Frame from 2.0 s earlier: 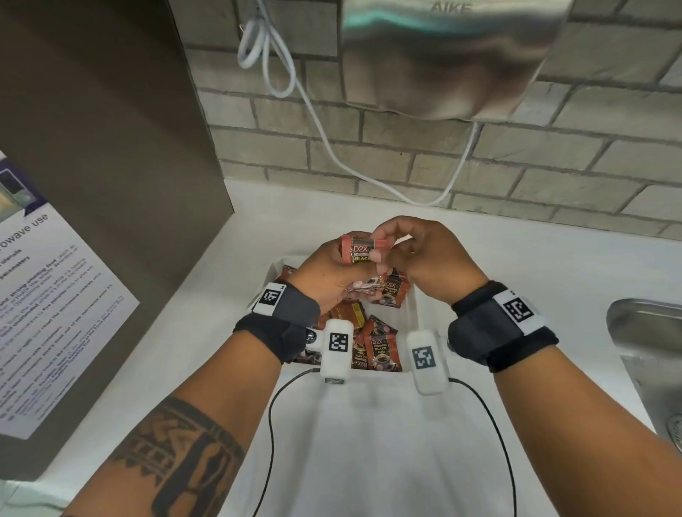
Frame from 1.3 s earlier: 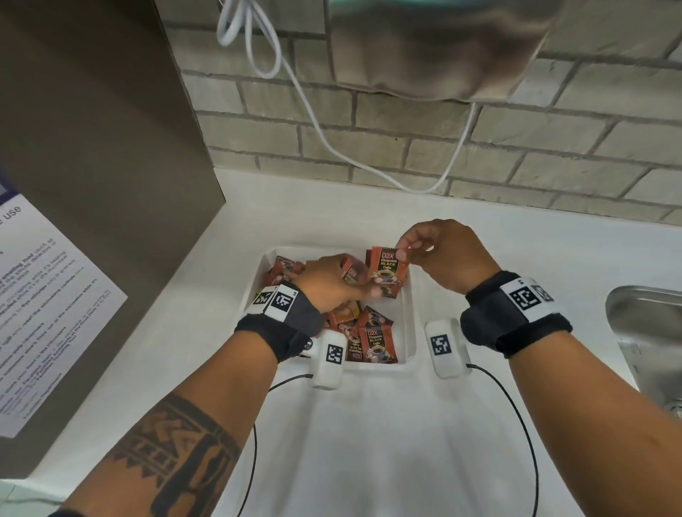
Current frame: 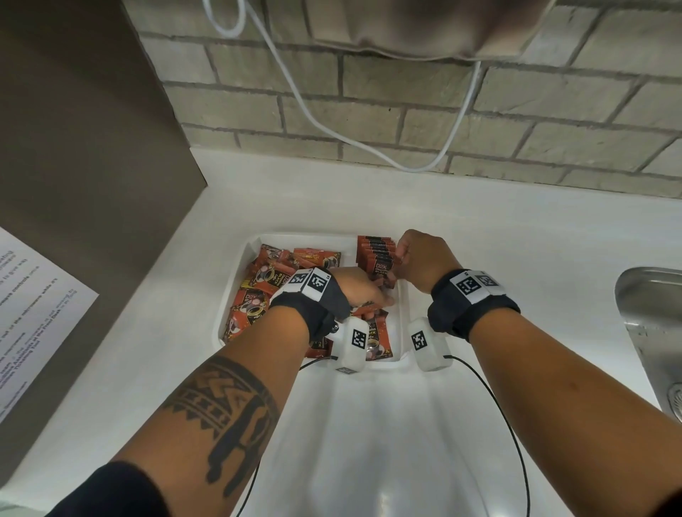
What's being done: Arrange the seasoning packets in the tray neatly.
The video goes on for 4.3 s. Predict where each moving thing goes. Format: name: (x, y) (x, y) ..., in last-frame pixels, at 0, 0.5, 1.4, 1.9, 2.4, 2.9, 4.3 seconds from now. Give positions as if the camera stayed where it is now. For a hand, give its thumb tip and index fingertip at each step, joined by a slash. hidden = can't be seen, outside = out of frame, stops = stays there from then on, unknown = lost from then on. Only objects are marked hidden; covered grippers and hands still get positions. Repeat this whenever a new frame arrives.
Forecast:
small stack of orange seasoning packets: hidden (358, 262) (351, 288) (353, 279) (355, 270) (357, 260) hidden
orange seasoning packet: hidden (369, 268) (382, 275) (383, 273) (382, 273) hidden hidden
orange seasoning packet: hidden hidden hidden hidden hidden (369, 265) (383, 274)
left hand: (393, 300)/(370, 305) (379, 290)/(382, 285) (370, 313)/(348, 317) (388, 307)/(366, 314) (394, 307)/(367, 313) (381, 292)/(389, 275) (397, 312)/(373, 311)
right hand: (394, 272)/(399, 258) (371, 271)/(382, 262) (398, 258)/(393, 263) (393, 268)/(388, 266) (393, 273)/(390, 264) (378, 269)/(383, 260) (393, 273)/(398, 261)

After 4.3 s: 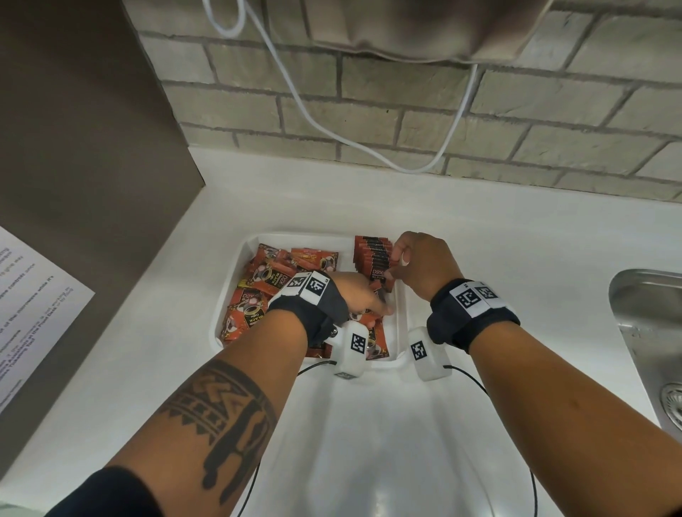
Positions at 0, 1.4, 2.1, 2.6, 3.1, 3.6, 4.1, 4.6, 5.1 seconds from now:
small stack of orange seasoning packets: hidden (358, 263) (350, 291) (378, 294) (378, 293) (372, 287) (359, 265) (374, 300) (377, 296)
orange seasoning packet: hidden (371, 267) (380, 274) (381, 277) (380, 276) (381, 278) hidden hidden hidden
orange seasoning packet: hidden hidden hidden hidden hidden hidden (376, 266) (382, 280) (383, 280)
left hand: (394, 312)/(370, 311) (383, 294)/(390, 272) (367, 317)/(351, 311) (392, 316)/(375, 307) (396, 318)/(377, 313) (375, 317)/(367, 317) (383, 294)/(385, 284) (390, 325)/(372, 323) (388, 315)/(382, 307)
right hand: (390, 273)/(395, 261) (383, 260)/(382, 254) (396, 258)/(392, 264) (388, 275)/(386, 271) (387, 276)/(390, 268) (387, 267)/(394, 266) (392, 256)/(392, 252) (401, 267)/(389, 275) (392, 274)/(391, 270)

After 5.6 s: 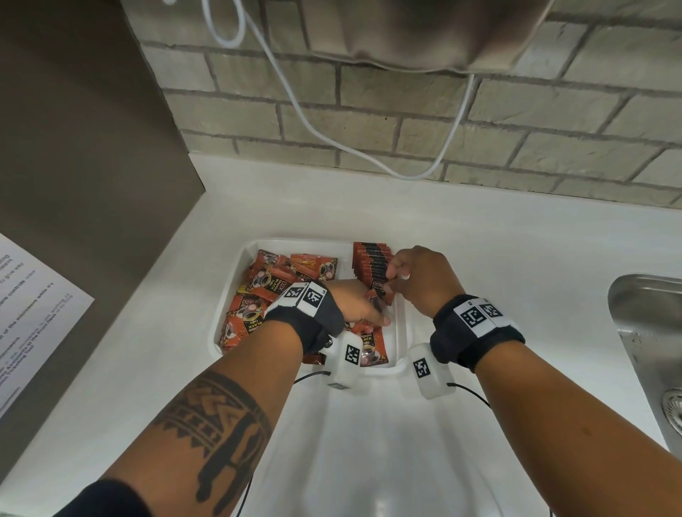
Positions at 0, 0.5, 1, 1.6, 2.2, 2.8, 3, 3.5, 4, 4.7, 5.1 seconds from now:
orange seasoning packet: hidden hidden (377, 279) (379, 286) (384, 288) (382, 288) (381, 288) (376, 295) stops
orange seasoning packet: (373, 346) (373, 346) (373, 346) (373, 346) (373, 346) (373, 346) (373, 346) (373, 346) (362, 345) (350, 348) (353, 347)
left hand: (390, 322)/(382, 313) (389, 324)/(378, 317) (377, 309)/(385, 290) (366, 315)/(346, 321) (379, 318)/(373, 321) (385, 318)/(366, 330) (387, 317)/(366, 329) (348, 309)/(338, 310) (357, 331)/(350, 313) (336, 336)/(349, 306) (341, 338)/(346, 326)
right hand: (389, 285)/(390, 279) (389, 286)/(390, 280) (383, 275)/(386, 270) (390, 274)/(391, 273) (390, 287)/(389, 277) (391, 294)/(392, 278) (390, 295)/(392, 278) (400, 291)/(389, 300) (373, 354)/(374, 359) (372, 356)/(345, 350) (357, 346)/(353, 339)

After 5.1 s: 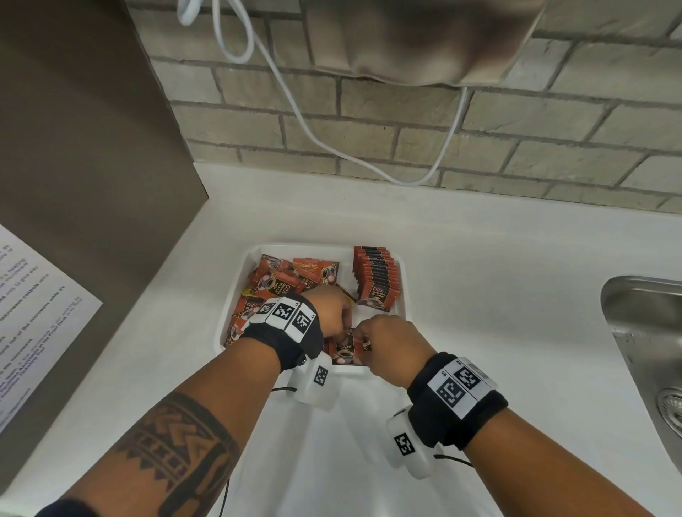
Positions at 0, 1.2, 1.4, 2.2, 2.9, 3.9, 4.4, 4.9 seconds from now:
bunch of orange seasoning packets: hidden (331, 312) (335, 310) (333, 313) (331, 311) (310, 283) (307, 290) (300, 292)
orange seasoning packet: (356, 345) (346, 350) (344, 349) (339, 347) (338, 348) (341, 342) (342, 345) (348, 323)
left hand: (344, 339)/(348, 327) (317, 303)/(323, 308) (321, 307)/(333, 295) (323, 318)/(324, 298) (323, 321)/(322, 302) (308, 282)/(307, 266) (307, 287)/(302, 277) (306, 283)/(296, 282)
right hand: (360, 346)/(355, 340) (352, 348)/(351, 341) (349, 347)/(348, 338) (342, 346)/(341, 332) (340, 347)/(338, 332) (345, 340)/(342, 328) (345, 345)/(341, 332) (359, 318)/(353, 312)

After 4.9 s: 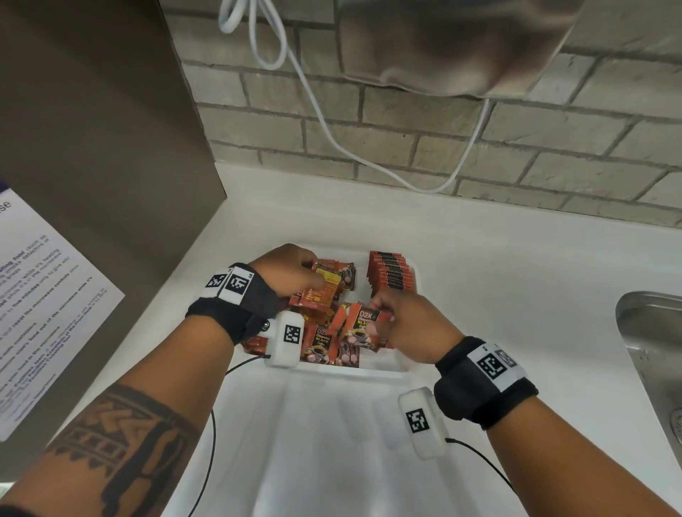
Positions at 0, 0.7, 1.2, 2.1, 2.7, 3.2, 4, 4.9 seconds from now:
bunch of orange seasoning packets: (317, 293) (321, 285) (320, 260) (297, 249) (328, 258) (334, 268) (320, 261) (322, 262)
orange seasoning packet: (363, 325) (341, 290) (333, 274) (314, 269) (351, 279) hidden hidden hidden
left hand: (323, 284)/(313, 283) (332, 250)/(355, 279) (333, 263)/(346, 232) (315, 256)/(320, 226) (345, 275)/(350, 239) (356, 285)/(359, 264) (332, 256)/(345, 244) (341, 266)/(353, 243)
right hand: (375, 321)/(369, 315) (339, 285)/(342, 276) (337, 252)/(351, 237) (324, 234)/(346, 229) (348, 302)/(355, 276) (372, 260)/(374, 239) (360, 288)/(350, 253) (374, 248)/(374, 226)

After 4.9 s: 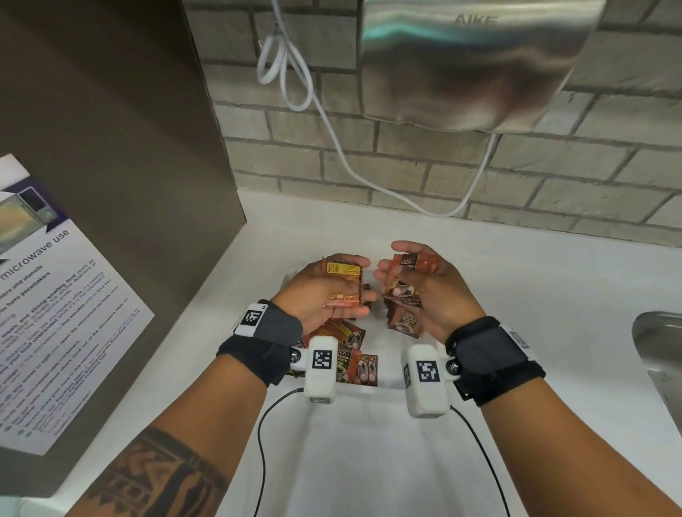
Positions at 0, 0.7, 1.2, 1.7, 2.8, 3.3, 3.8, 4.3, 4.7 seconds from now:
bunch of orange seasoning packets: (343, 284) (347, 274) (355, 281) (363, 279) (379, 297) (371, 269) (373, 280) (374, 280) (379, 274)
orange seasoning packet: hidden hidden hidden hidden hidden hidden hidden (386, 287) (396, 278)
left hand: (362, 287)/(372, 266) (364, 271)/(362, 260) (367, 288)/(372, 268) (376, 288)/(366, 262) (376, 309)/(407, 265) (389, 261)/(395, 233) (397, 281)/(391, 258) (393, 304)/(391, 261) (402, 296)/(397, 262)
right hand: (393, 270)/(392, 249) (380, 289)/(373, 266) (381, 273)/(379, 262) (371, 268)/(368, 260) (371, 292)/(366, 288) (377, 265)/(370, 262) (388, 264)/(394, 254) (391, 271)/(394, 262) (405, 262)/(406, 262)

